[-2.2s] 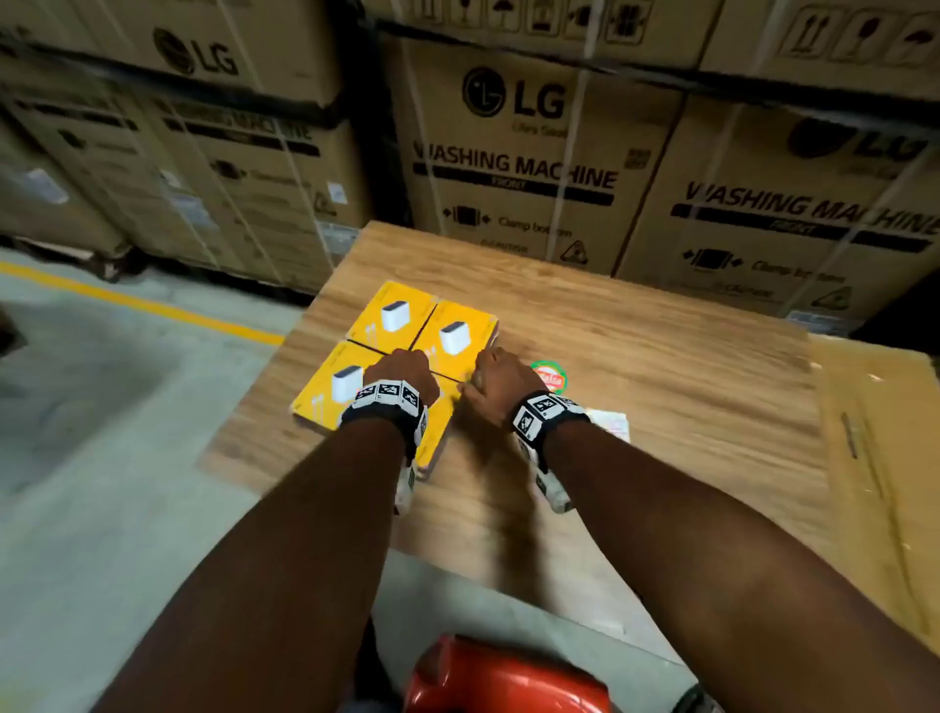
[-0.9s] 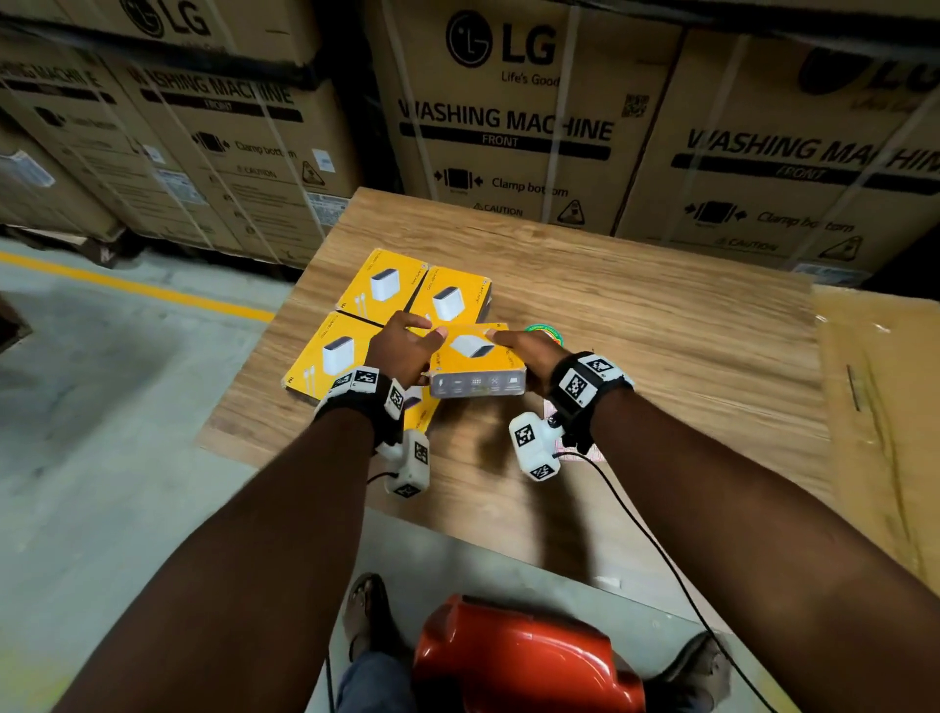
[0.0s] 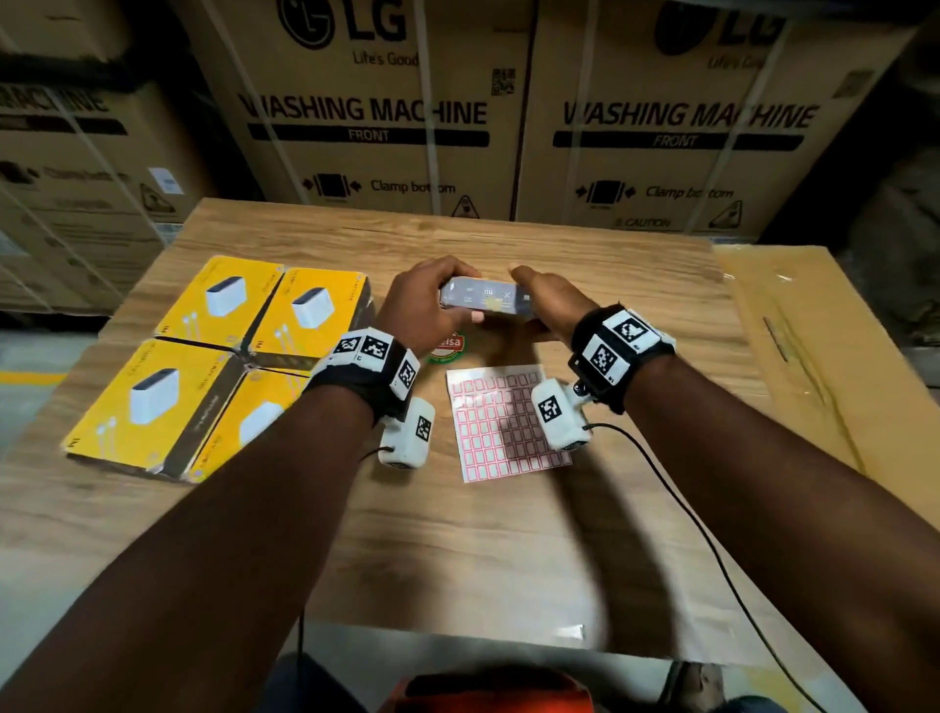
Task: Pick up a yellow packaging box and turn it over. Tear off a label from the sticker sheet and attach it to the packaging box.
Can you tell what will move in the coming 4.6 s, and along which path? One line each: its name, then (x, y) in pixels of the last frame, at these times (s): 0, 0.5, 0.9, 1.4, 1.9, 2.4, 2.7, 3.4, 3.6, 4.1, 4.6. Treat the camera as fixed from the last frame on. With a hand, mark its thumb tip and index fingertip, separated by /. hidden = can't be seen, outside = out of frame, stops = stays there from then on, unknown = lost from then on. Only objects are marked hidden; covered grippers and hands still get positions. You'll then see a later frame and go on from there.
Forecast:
yellow packaging box: (485, 298) (500, 313) (497, 337) (504, 346) (500, 354) (497, 355) (497, 361) stops
sheet of red-bordered stickers: (504, 422) (504, 422) (504, 422) (504, 422) (504, 422) (504, 422) (511, 450) (516, 447) (518, 451) (520, 468) (523, 476)
left hand: (477, 321)/(472, 285) (491, 303)/(481, 273) (484, 337)/(462, 294) (481, 342)/(454, 317) (481, 370)/(473, 343) (483, 403)/(452, 401) (480, 386)/(464, 403) (474, 394)/(481, 369) (471, 401)/(479, 374) (468, 415)/(478, 417) (473, 410)/(486, 414)
right hand: (505, 255)/(505, 294) (503, 294)/(526, 281) (512, 326)/(528, 303) (511, 366)/(549, 318) (520, 383)/(531, 333) (512, 383)/(532, 341) (513, 370)/(518, 348) (493, 398)/(483, 391) (493, 406)/(484, 400) (486, 413)/(487, 407) (487, 418)/(490, 412)

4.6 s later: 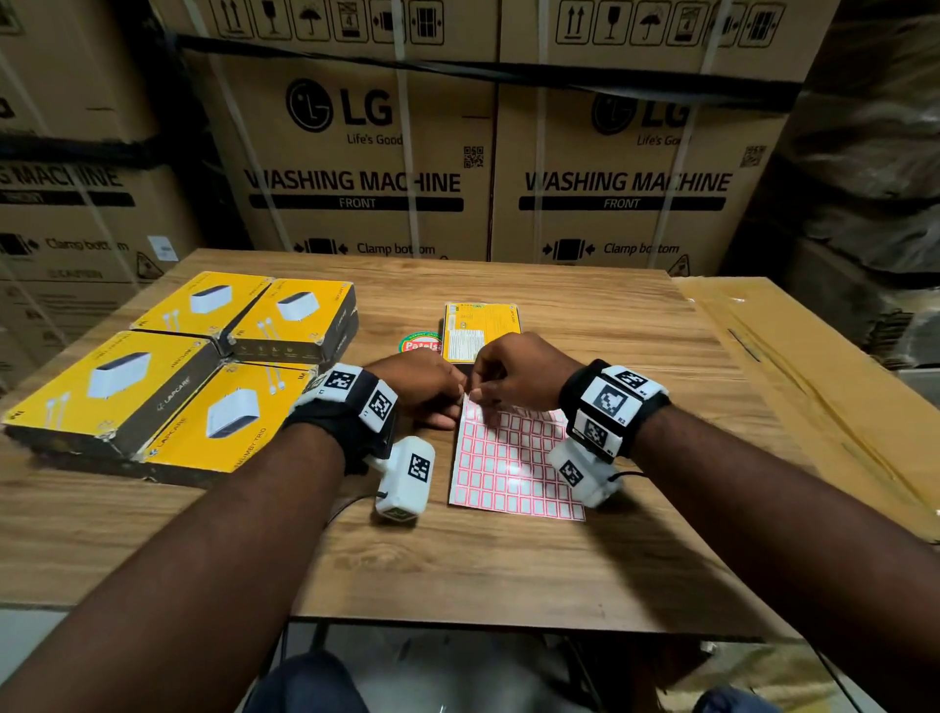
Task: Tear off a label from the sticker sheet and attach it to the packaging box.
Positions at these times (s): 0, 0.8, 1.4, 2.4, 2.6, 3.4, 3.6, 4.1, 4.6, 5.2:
small red-bordered label: (470, 398) (473, 391) (507, 361) (495, 328) stops
left hand: (458, 394)/(471, 398) (471, 425)/(467, 416) (450, 366)/(450, 333) (472, 331)/(481, 313) (474, 329)/(478, 312) (469, 327)/(472, 311) (471, 325)/(473, 309) (467, 323)/(470, 313) (499, 313)/(465, 317) (488, 304)/(477, 336)
right hand: (472, 394)/(476, 390) (482, 384)/(476, 384) (511, 353)/(510, 359) (500, 312)/(499, 319) (497, 313)/(497, 319) (489, 315)/(494, 314) (488, 318)/(495, 314) (488, 329)/(497, 310) (491, 326)/(488, 323) (495, 331)/(500, 317)

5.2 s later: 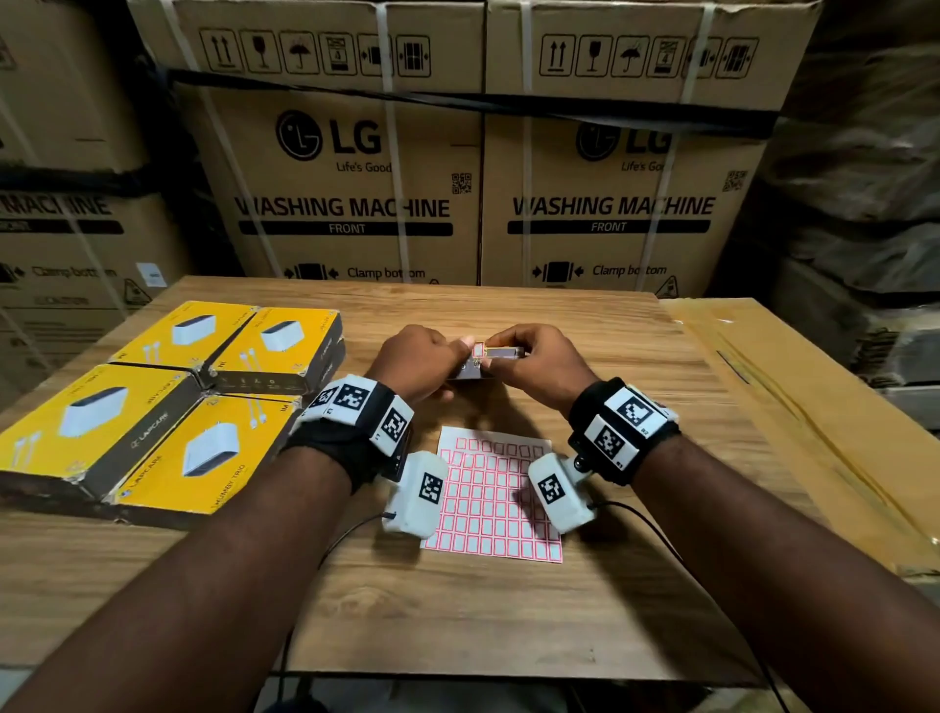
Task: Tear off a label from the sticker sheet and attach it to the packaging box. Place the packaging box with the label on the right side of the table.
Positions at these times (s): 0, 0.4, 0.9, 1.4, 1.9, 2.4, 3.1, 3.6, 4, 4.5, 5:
yellow packaging box: (482, 359) (480, 308) (481, 294) (494, 300) (488, 302) (484, 303) (484, 308) (477, 349) (456, 328) (460, 346) (461, 360)
left hand: (474, 334)/(464, 365) (480, 304)/(446, 296) (456, 296)/(459, 299) (462, 310)/(470, 289) (489, 325)/(450, 290) (466, 309)/(439, 307) (467, 321)/(430, 319) (423, 317)/(421, 343) (413, 325)/(416, 336) (440, 344)/(399, 329) (437, 358)/(440, 372)
right hand: (481, 361)/(487, 346) (485, 332)/(494, 304) (489, 305)/(520, 299) (497, 316)/(518, 312) (505, 302)/(515, 312) (482, 343)/(508, 290) (496, 327)/(517, 287) (509, 317)/(493, 307) (503, 309)/(524, 309) (473, 398)/(479, 330) (462, 379)/(470, 360)

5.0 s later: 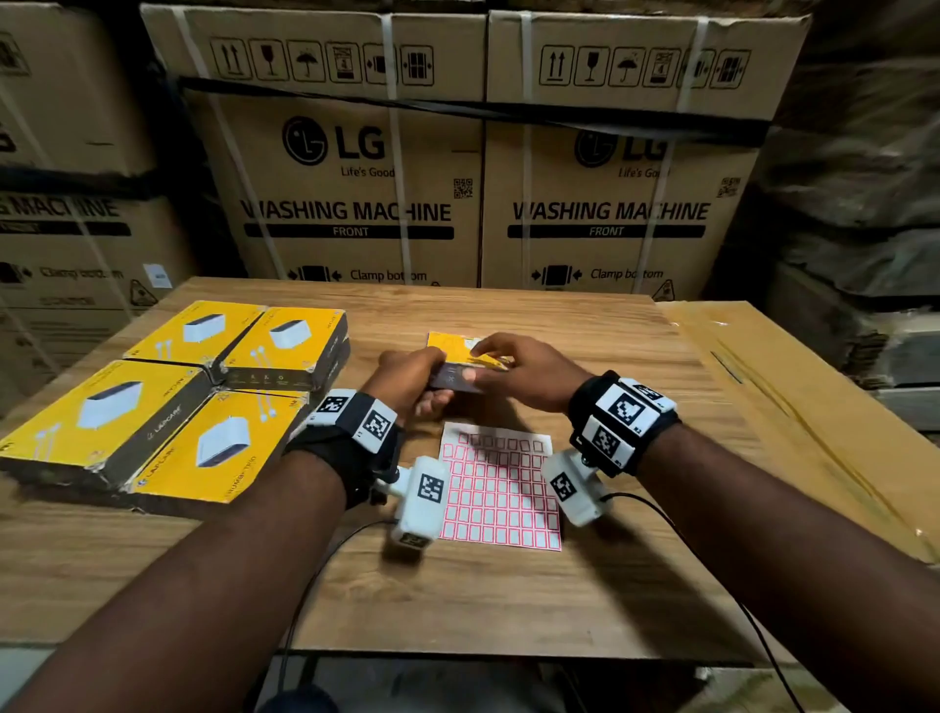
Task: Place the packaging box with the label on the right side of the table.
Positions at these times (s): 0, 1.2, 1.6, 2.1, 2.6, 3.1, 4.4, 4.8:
small red-bordered label: hidden hidden hidden hidden (467, 428) (470, 433) (485, 415) (504, 404)
left hand: (440, 356)/(443, 370) (460, 415)/(443, 433) (452, 408)/(450, 428) (447, 423)/(445, 445) (467, 432)/(450, 442) (460, 433)/(442, 444) (471, 454)/(450, 463) (450, 418)/(449, 419)
right hand: (465, 375)/(472, 357) (478, 453)/(477, 416) (468, 418)/(460, 407) (471, 429)/(472, 417) (483, 420)/(474, 418) (475, 429)/(473, 423) (487, 415)/(489, 406) (500, 400)/(506, 392)

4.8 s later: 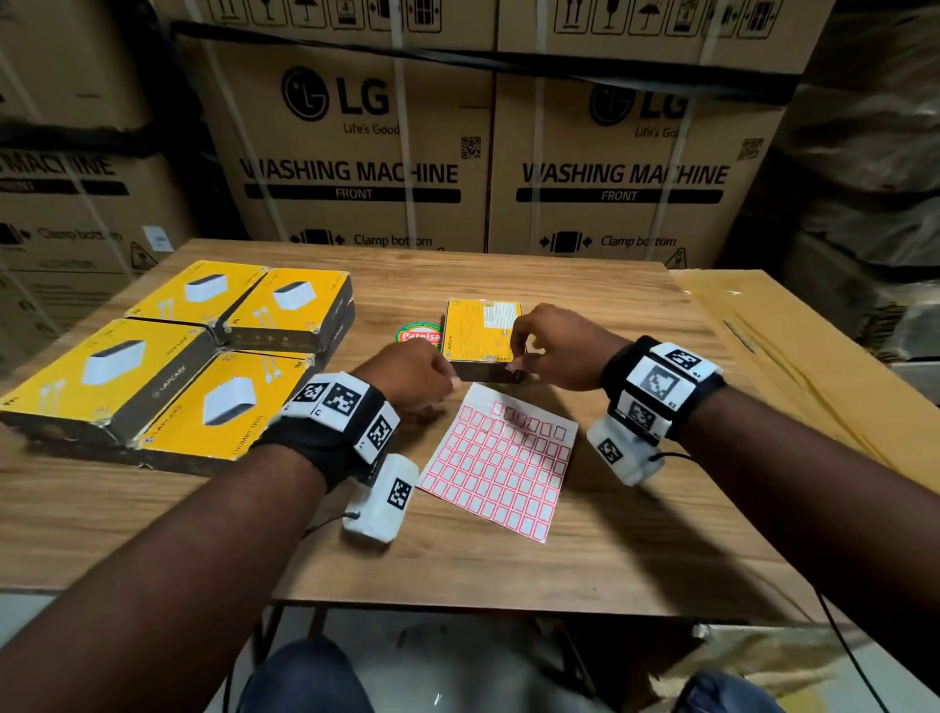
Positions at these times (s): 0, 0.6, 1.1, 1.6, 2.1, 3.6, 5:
small red-bordered label: (513, 368) (489, 336) (484, 319) (483, 319) (487, 317) (484, 323) (479, 333)
left hand: (458, 381)/(456, 382) (471, 361)/(461, 316) (447, 318)/(459, 300) (460, 324)/(467, 300) (465, 316)/(471, 293) (473, 319)/(466, 300) (467, 343)/(463, 316)
right hand: (508, 363)/(515, 356) (488, 334)/(492, 333) (486, 312)/(487, 311) (485, 305)/(487, 308) (486, 301)/(491, 302) (482, 308)/(481, 299) (483, 332)/(482, 347)

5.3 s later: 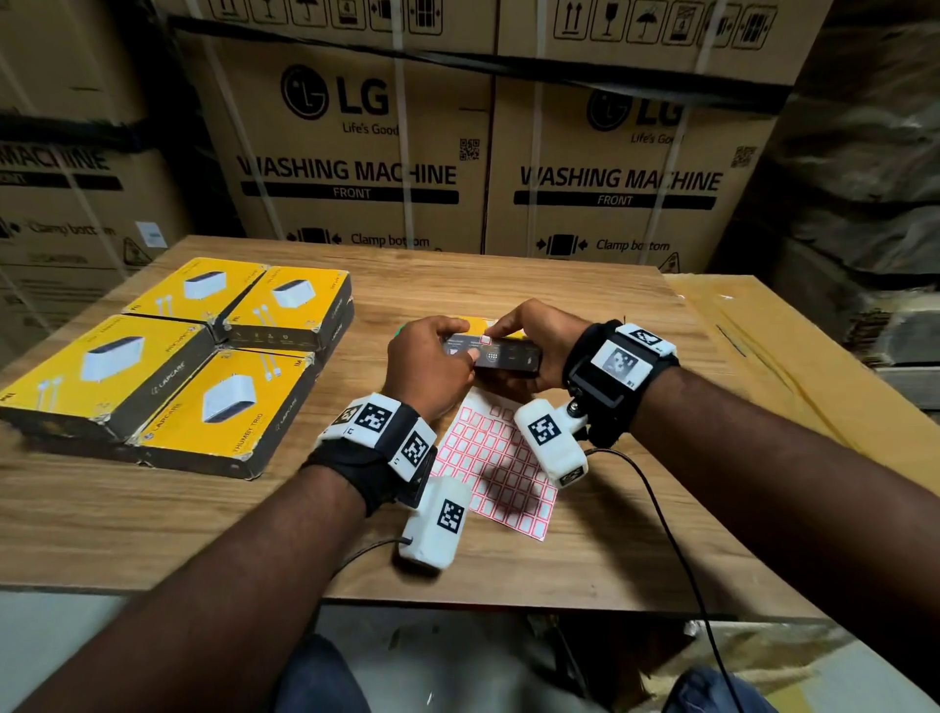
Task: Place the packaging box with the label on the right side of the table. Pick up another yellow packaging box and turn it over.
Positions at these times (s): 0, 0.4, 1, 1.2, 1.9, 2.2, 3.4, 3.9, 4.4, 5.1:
yellow packaging box: (489, 347) (489, 332) (477, 310) (478, 310) (482, 305) (501, 307) (556, 316) (624, 322) (652, 315) (663, 299)
left hand: (474, 350)/(467, 323) (469, 328)/(466, 320) (448, 328)/(455, 330) (455, 315)/(461, 321) (462, 331)/(452, 303) (465, 322)/(442, 301) (556, 336)/(537, 327) (619, 344)/(606, 323) (630, 335)/(618, 330) (560, 312)/(522, 311)
right hand: (496, 339)/(489, 359) (487, 329)/(506, 322) (474, 316)/(518, 298) (483, 329)/(521, 297) (480, 334)/(511, 302) (517, 334)/(522, 297) (561, 349)/(577, 304) (650, 352)/(652, 320) (671, 346)/(693, 324) (617, 335)/(642, 293)

